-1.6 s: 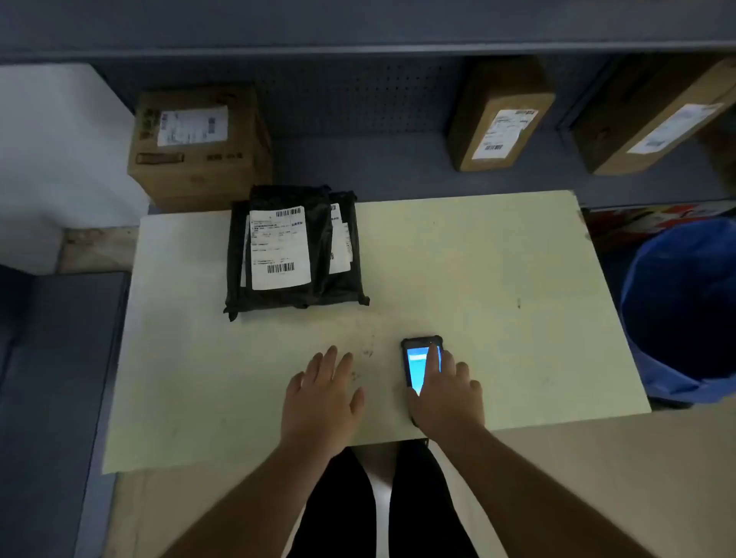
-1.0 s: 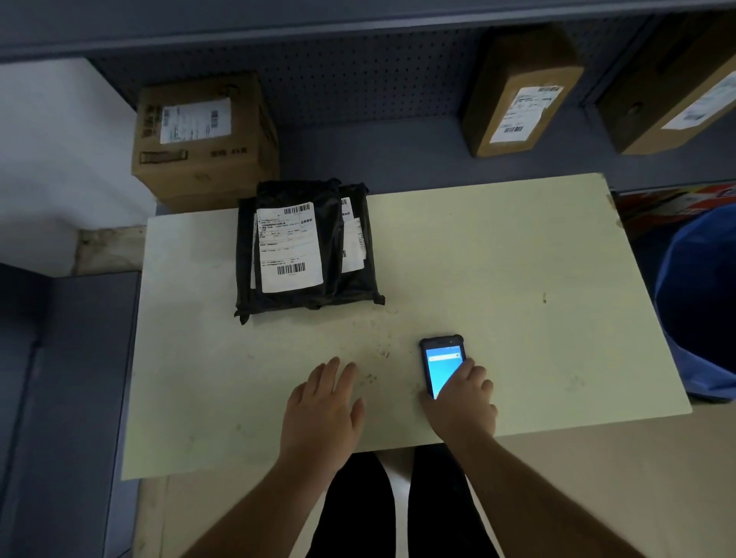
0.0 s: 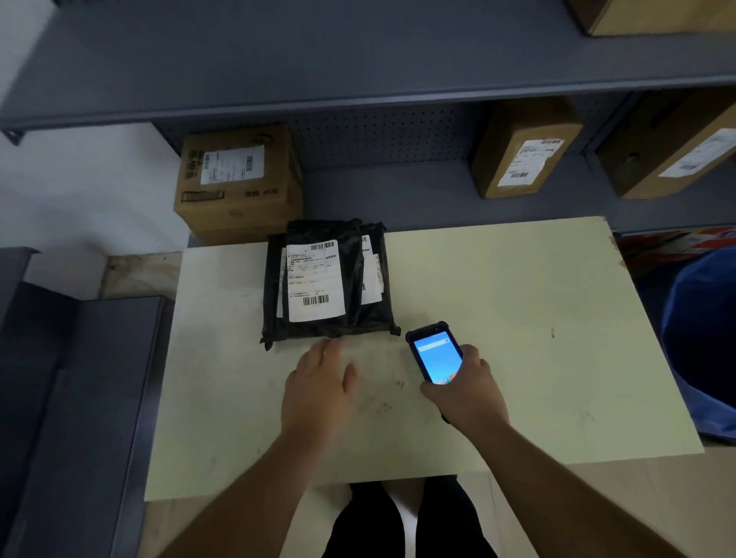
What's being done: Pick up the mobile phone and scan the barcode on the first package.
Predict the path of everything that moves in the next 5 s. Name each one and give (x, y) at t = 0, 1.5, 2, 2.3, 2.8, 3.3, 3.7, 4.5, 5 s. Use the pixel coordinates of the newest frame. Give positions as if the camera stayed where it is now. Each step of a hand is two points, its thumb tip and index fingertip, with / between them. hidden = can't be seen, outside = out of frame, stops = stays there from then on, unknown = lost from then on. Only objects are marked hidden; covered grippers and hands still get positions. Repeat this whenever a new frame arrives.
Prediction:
black mobile phone: (442, 365) (436, 321) (445, 322) (456, 324) (456, 346) (454, 358) (457, 363) (477, 345) (523, 325)
black package with white label: (323, 276) (331, 269) (347, 269) (357, 257) (366, 253) (369, 253) (367, 253) (384, 251) (439, 256)
left hand: (351, 364)/(341, 338) (339, 311)/(295, 304) (345, 310)/(338, 300) (356, 311)/(335, 295) (369, 312)/(344, 288) (369, 315)/(345, 289) (368, 317)/(344, 291) (388, 307)/(363, 287) (442, 304)/(441, 290)
right hand: (422, 390)/(456, 352) (425, 346)/(449, 302) (436, 349)/(458, 311) (446, 351)/(470, 318) (441, 372)/(466, 340) (434, 385)/(460, 354) (436, 387)/(461, 360) (459, 371)/(481, 343) (505, 347)/(526, 324)

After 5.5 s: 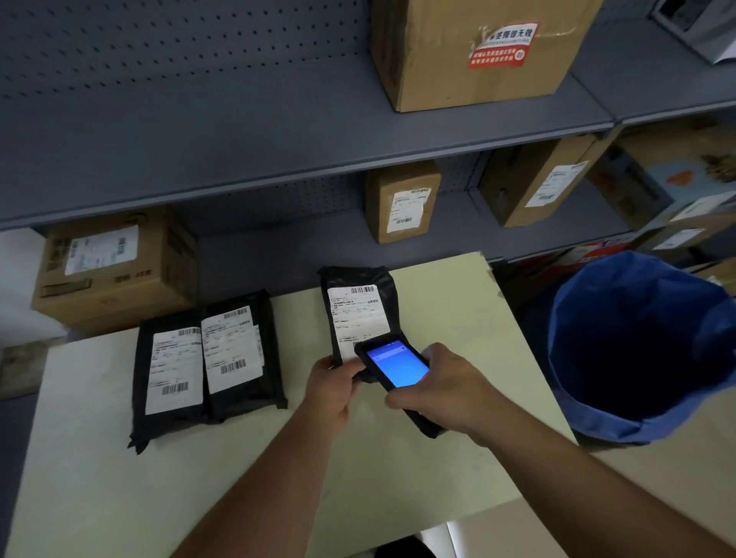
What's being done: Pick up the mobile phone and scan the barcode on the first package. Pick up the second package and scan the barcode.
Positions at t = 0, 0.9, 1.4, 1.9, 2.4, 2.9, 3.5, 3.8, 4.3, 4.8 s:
black mobile phone: (406, 376) (452, 360) (441, 362) (363, 379) (279, 399) (221, 414) (200, 428) (207, 428) (217, 427) (220, 429)
black package with white label: (361, 319) (428, 309) (434, 308) stops
left hand: (366, 364)/(365, 353) (420, 338)/(430, 344) (434, 350)/(432, 355) (331, 365)/(325, 363) (241, 387)/(232, 369) (177, 404)/(156, 393) (191, 407)/(148, 410) (199, 402)/(157, 411) (205, 405)/(149, 410) (180, 409)/(173, 420)
right hand: (390, 401)/(414, 372) (440, 378)/(456, 351) (430, 381)/(447, 355) (350, 407)/(370, 375) (263, 429)/(292, 391) (203, 443)/(237, 402) (181, 459)/(217, 416) (190, 460)/(222, 419) (202, 457)/(232, 411) (204, 460)/(236, 410)

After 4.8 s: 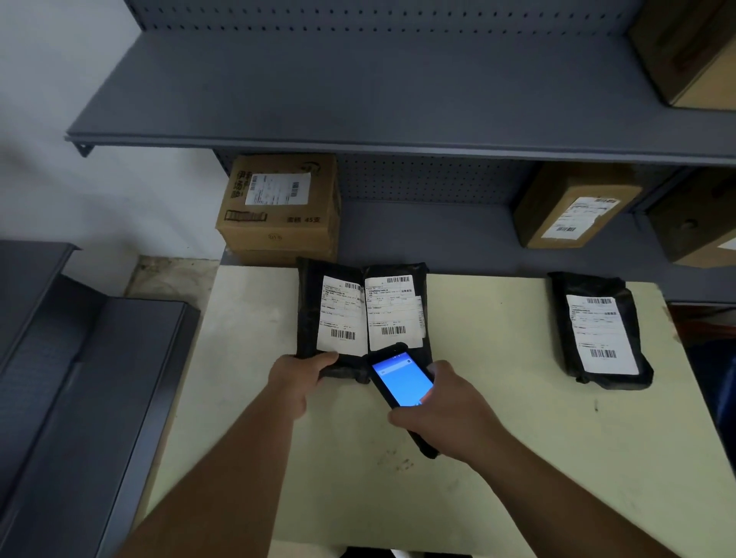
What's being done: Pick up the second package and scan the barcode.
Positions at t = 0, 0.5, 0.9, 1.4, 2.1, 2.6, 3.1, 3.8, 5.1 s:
black mobile phone: (409, 390) (412, 395) (415, 399) (417, 404) (422, 408) (437, 422) (441, 424) (482, 394) (639, 384)
wide black package with white label: (333, 316) (323, 311) (333, 296) (341, 293) (340, 297) (333, 294) (332, 293) (388, 288) (534, 309)
left hand: (339, 356)/(328, 364) (327, 366)/(314, 359) (337, 367)/(318, 346) (343, 367)/(324, 340) (342, 368)/(320, 345) (342, 365)/(315, 341) (340, 364)/(311, 341) (390, 355)/(378, 337) (533, 357)/(531, 355)
right hand: (396, 415)/(422, 376) (396, 422)/(423, 386) (396, 424)/(425, 399) (396, 430)/(424, 404) (398, 433)/(428, 405) (416, 446)/(442, 424) (420, 450)/(446, 423) (462, 421)/(487, 394) (623, 400)/(642, 386)

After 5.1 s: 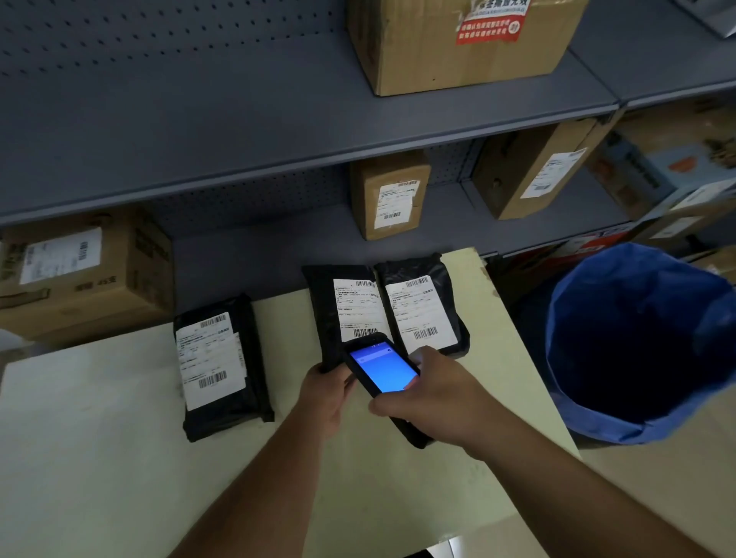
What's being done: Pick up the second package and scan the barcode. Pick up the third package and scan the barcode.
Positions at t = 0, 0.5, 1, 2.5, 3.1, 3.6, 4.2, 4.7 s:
black mobile phone: (391, 380) (404, 380) (371, 381) (264, 411) (280, 411) (277, 421) (229, 468) (181, 490)
black package with overlapping white labels: (220, 367) (220, 367) (220, 367) (200, 360) (203, 357) (206, 371) (138, 377) (94, 390)
left hand: (353, 362)/(354, 359) (357, 359)/(341, 346) (338, 366)/(321, 352) (251, 389)/(202, 408) (257, 392)/(205, 396) (240, 413)/(237, 410) (188, 430)/(173, 405) (155, 444)/(143, 413)
right hand: (373, 404)/(400, 379) (387, 402)/(411, 379) (353, 407)/(378, 380) (246, 443)/(275, 406) (259, 445)/(291, 412) (254, 457)/(290, 422) (197, 513)/(250, 464) (142, 542)/(206, 484)

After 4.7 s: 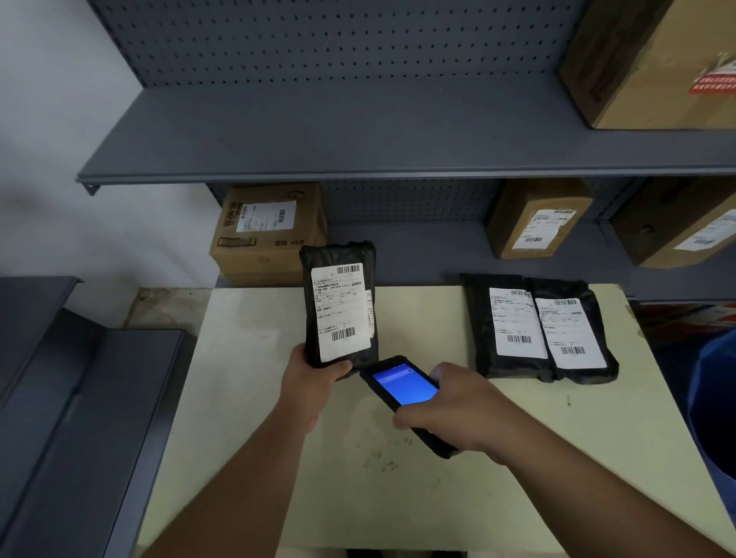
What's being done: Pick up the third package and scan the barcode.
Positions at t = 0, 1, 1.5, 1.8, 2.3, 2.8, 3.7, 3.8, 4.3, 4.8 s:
black mobile phone: (413, 397) (438, 393) (518, 390) (580, 391) (649, 387) (666, 390) (570, 387) (555, 385) (488, 401) (461, 442)
black package with overlapping white labels: (342, 309) (361, 311) (436, 299) (493, 299) (557, 303) (563, 307) (558, 315) stops
left hand: (348, 370)/(331, 347) (372, 368)/(359, 346) (437, 361)/(437, 340) (495, 357)/(493, 343) (560, 349)/(556, 341) (566, 352)/(563, 346) (494, 358)/(481, 351) (482, 357)/(463, 348) (431, 393)/(409, 365) (399, 434)/(383, 400)
right hand: (394, 422)/(422, 402) (420, 415)/(446, 397) (502, 409)/(526, 397) (565, 410)/(585, 397) (637, 403)/(647, 389) (650, 405)/(667, 391) (556, 406)/(578, 395) (541, 407)/(565, 393) (475, 423)/(497, 402) (443, 462)/(474, 440)

